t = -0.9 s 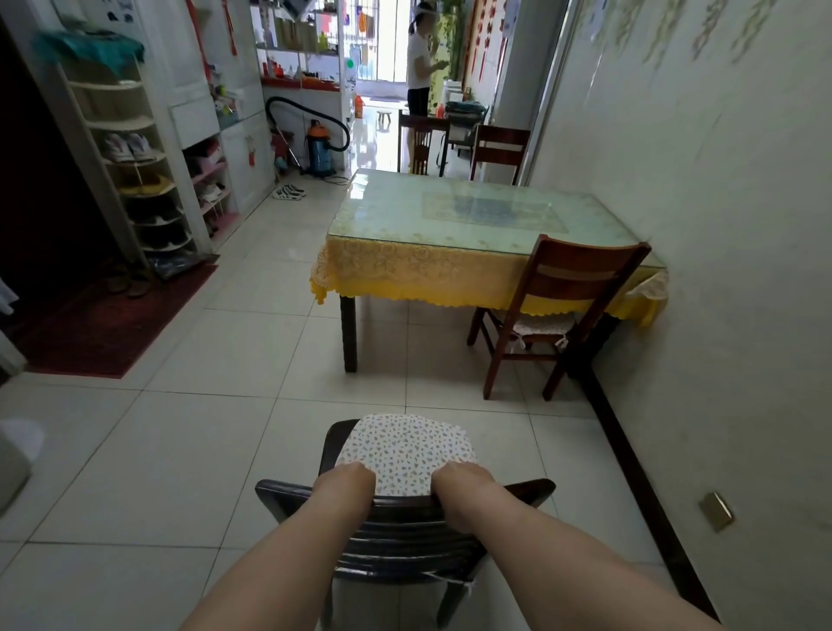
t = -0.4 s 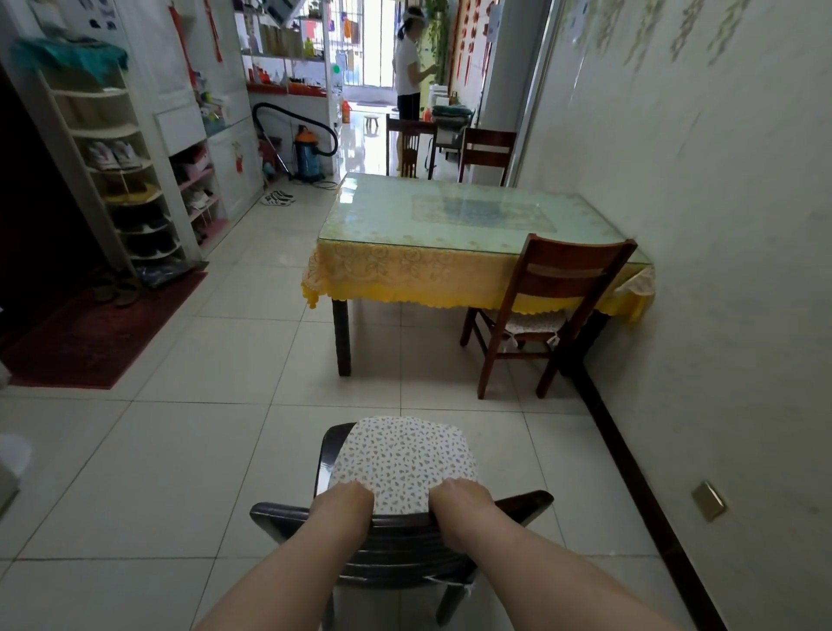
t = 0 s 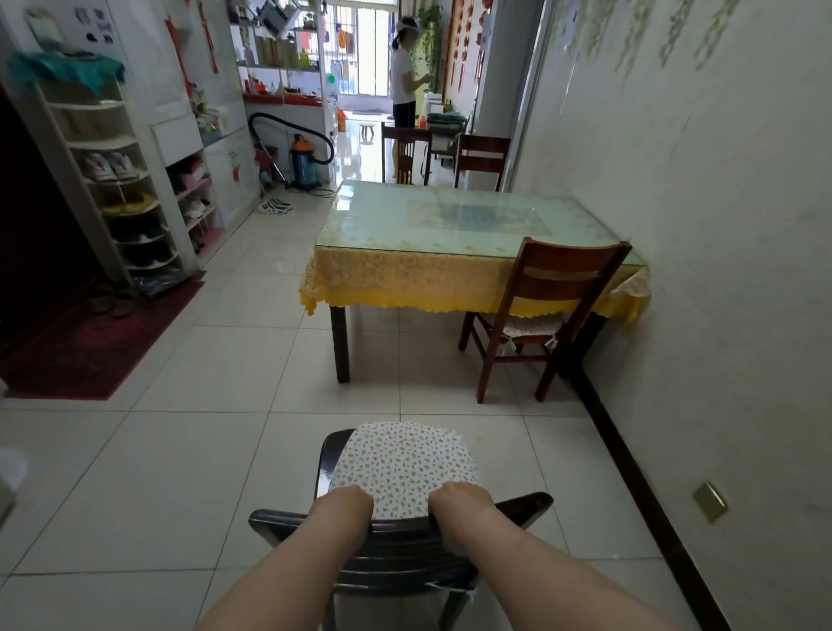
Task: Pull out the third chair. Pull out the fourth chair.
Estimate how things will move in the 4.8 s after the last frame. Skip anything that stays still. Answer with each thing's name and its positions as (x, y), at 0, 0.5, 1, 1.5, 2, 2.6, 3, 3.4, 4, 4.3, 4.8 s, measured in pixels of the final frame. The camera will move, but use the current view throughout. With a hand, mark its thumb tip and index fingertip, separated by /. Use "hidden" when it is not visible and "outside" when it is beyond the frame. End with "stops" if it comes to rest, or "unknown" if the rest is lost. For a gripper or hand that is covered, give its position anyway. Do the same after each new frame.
reddish-brown wooden chair with floral cushion: (537, 319) (537, 319) (537, 319) (537, 319) (537, 319) (537, 319) (537, 319) (537, 318) (539, 327) (539, 329) (544, 340)
left hand: (346, 524)/(349, 517) (375, 560)/(360, 521) (463, 449)/(432, 446) (584, 377)/(563, 370) (614, 337)/(611, 339) (607, 277)/(596, 276) (584, 255)/(578, 255) (566, 248)/(562, 245) (556, 254)/(556, 258) (558, 255)/(557, 258) (571, 270)/(571, 273)
right hand: (456, 526)/(445, 513) (440, 553)/(441, 522) (516, 463)/(512, 445) (647, 384)/(635, 387) (679, 348)/(677, 350) (643, 275)/(641, 278) (617, 252)/(611, 255) (593, 249)/(584, 245) (602, 255)/(593, 258) (602, 257)/(594, 259) (615, 270)/(608, 272)

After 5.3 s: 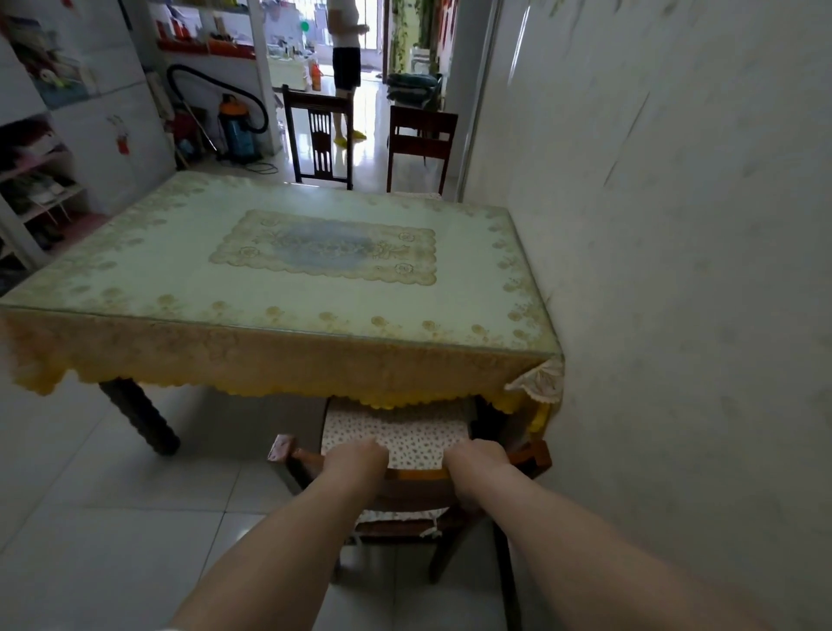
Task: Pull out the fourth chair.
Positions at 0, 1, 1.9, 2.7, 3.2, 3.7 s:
reddish-brown wooden chair with floral cushion: (403, 488) (401, 625) outside outside outside outside
left hand: (360, 470)/(372, 466) outside outside unknown
right hand: (470, 472)/(460, 476) outside outside unknown

